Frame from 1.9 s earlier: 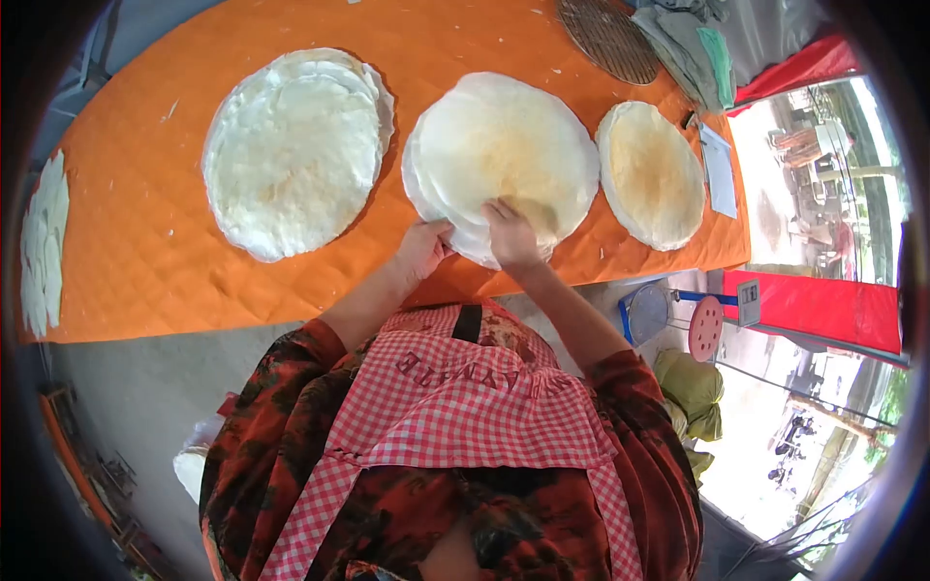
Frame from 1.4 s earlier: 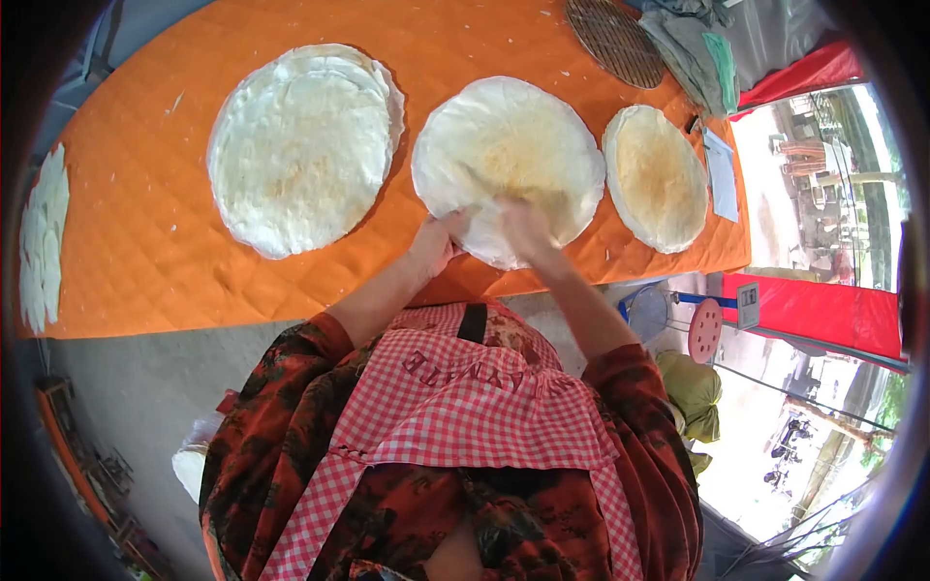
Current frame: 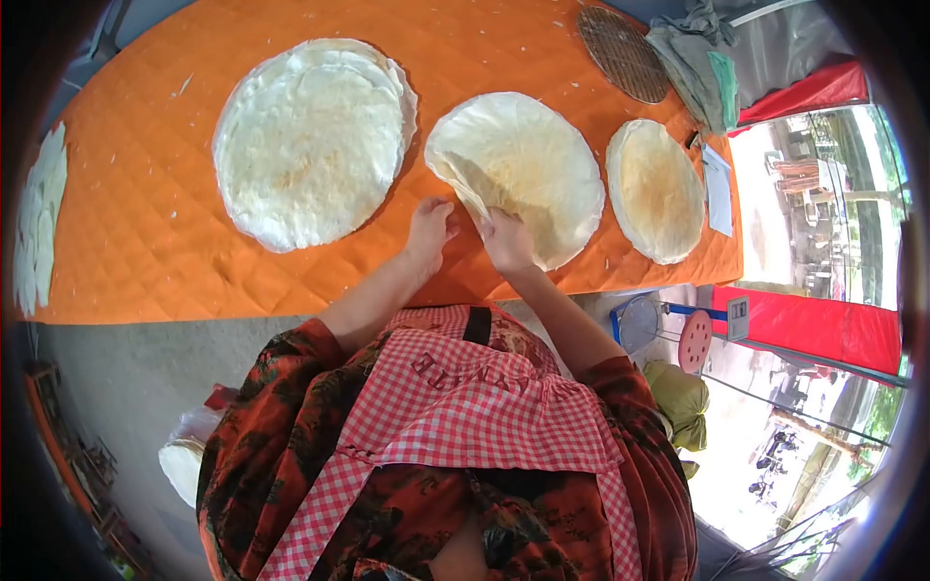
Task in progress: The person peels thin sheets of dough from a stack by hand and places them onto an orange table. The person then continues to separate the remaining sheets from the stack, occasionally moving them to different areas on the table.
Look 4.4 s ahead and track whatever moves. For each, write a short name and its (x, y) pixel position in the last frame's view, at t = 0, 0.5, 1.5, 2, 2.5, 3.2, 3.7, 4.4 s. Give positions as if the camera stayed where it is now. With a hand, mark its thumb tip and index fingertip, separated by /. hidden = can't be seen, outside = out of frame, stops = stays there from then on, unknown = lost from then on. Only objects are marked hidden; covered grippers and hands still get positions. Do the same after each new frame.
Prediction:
stack of round dough sheets: (517, 179) (515, 184) (513, 183) (536, 192) (716, 140) (655, 195) (660, 194) (654, 187)
left hand: (450, 201)/(449, 201) (463, 215)/(449, 197) (460, 206)/(452, 198) (460, 206)/(466, 197) (721, 148)/(715, 121) (632, 212)/(622, 203) (639, 237)/(644, 212) (281, 251)/(274, 252)
right hand: (478, 231)/(488, 217) (591, 229)/(599, 232) (573, 224)/(564, 223) (610, 215)/(602, 196) (785, 185)/(780, 169) (694, 233)/(693, 231) (689, 229)/(699, 218) (498, 140)/(501, 127)

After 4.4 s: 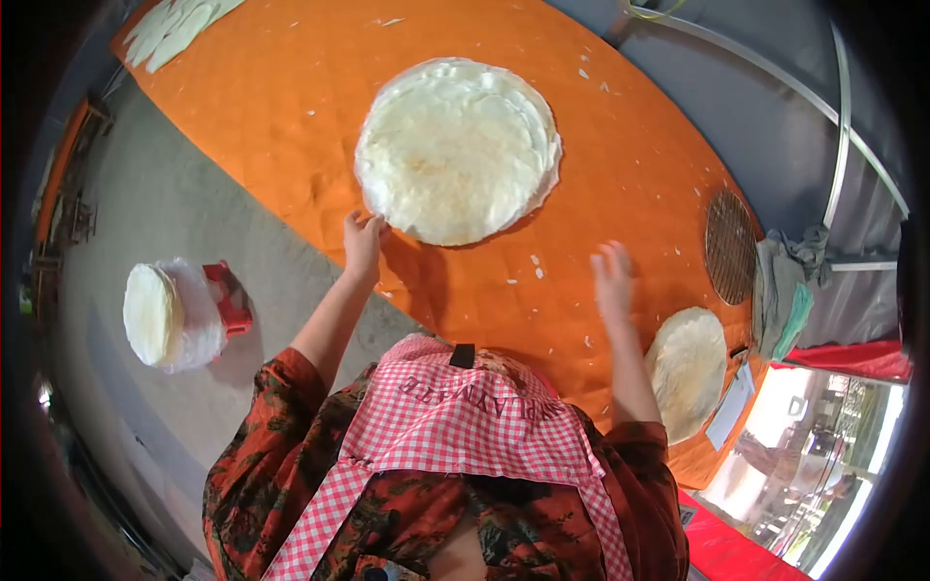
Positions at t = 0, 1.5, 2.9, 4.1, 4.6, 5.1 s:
stack of white dough sheets: (458, 150) (446, 137) (446, 128) (446, 126) (447, 127) (446, 141)
thin round dough sheets: hidden (422, 116) (437, 115) (441, 118) (440, 112) (529, 66)
left hand: (377, 214)/(369, 211) (369, 166)/(365, 168) (371, 127)/(372, 130) (376, 145)/(387, 123) (386, 143)/(385, 130) (384, 151)/(385, 132)
right hand: (595, 258)/(603, 250) (397, 161)/(399, 151) (406, 148)/(409, 137) (404, 143)/(415, 144) (378, 151)/(408, 136) (587, 36)/(591, 46)

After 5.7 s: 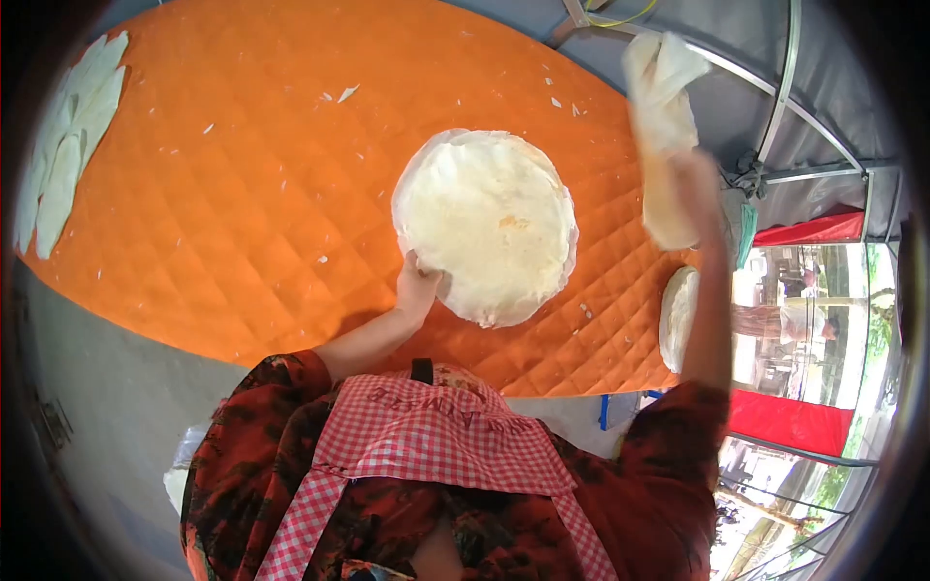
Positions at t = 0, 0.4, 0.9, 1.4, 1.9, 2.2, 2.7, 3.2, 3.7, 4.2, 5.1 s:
thin round dough sheets: (666, 134) (513, 219) (492, 223) (556, 158) (509, 199) (499, 210) (502, 211) (560, 151) (488, 201) (489, 201) (507, 220)
left hand: (438, 276)/(429, 257) (441, 279)/(438, 267) (455, 283)/(456, 271) (424, 241)/(412, 223) (431, 244)/(429, 243) (435, 253)/(437, 245) (435, 252)/(438, 246) (414, 243)/(402, 224) (404, 235)/(403, 237) (423, 234)/(426, 230) (430, 256)/(427, 250)
right hand: (669, 156)/(668, 150) (517, 251)/(508, 234) (460, 299)/(471, 274) (547, 218)/(538, 203) (514, 244)/(508, 235) (480, 271)/(472, 256) (466, 283)/(468, 260) (601, 168)/(599, 171) (484, 253)/(478, 249) (482, 250)/(482, 239) (497, 280)/(488, 271)

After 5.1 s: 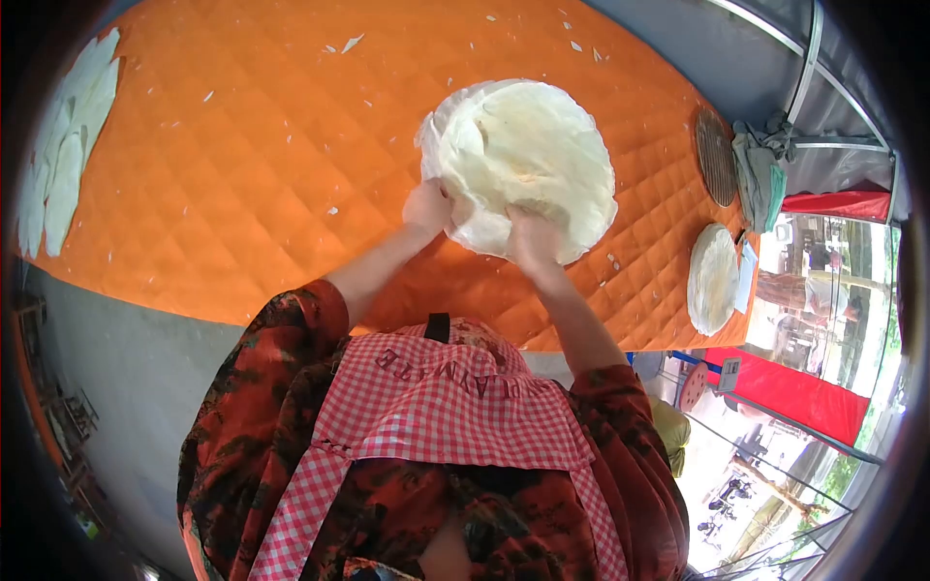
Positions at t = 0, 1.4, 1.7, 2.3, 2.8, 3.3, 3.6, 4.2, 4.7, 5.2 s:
stack of white dough sheets: (516, 170) (501, 173) (512, 161) (516, 167) (519, 167) (519, 167) (519, 167) (518, 168) (528, 168) (486, 128)
thin round dough sheets: (527, 163) (583, 113) (517, 155) hidden hidden hidden hidden hidden hidden hidden
left hand: (446, 203)/(443, 197) (464, 218)/(458, 192) (428, 198)/(414, 179) (431, 160)/(433, 166) (427, 115)/(425, 120) (373, 95)/(366, 106) outside (442, 197)/(436, 198) (468, 189)/(469, 190) (326, 124)/(353, 114)
right hand: (519, 226)/(509, 217) (595, 166)/(584, 152) (501, 220)/(489, 206) (476, 244)/(491, 211) (474, 247)/(490, 213) (471, 248)/(490, 213) (473, 249)/(493, 216) (582, 204)/(603, 209) (536, 248)/(568, 213) (621, 136)/(607, 100)

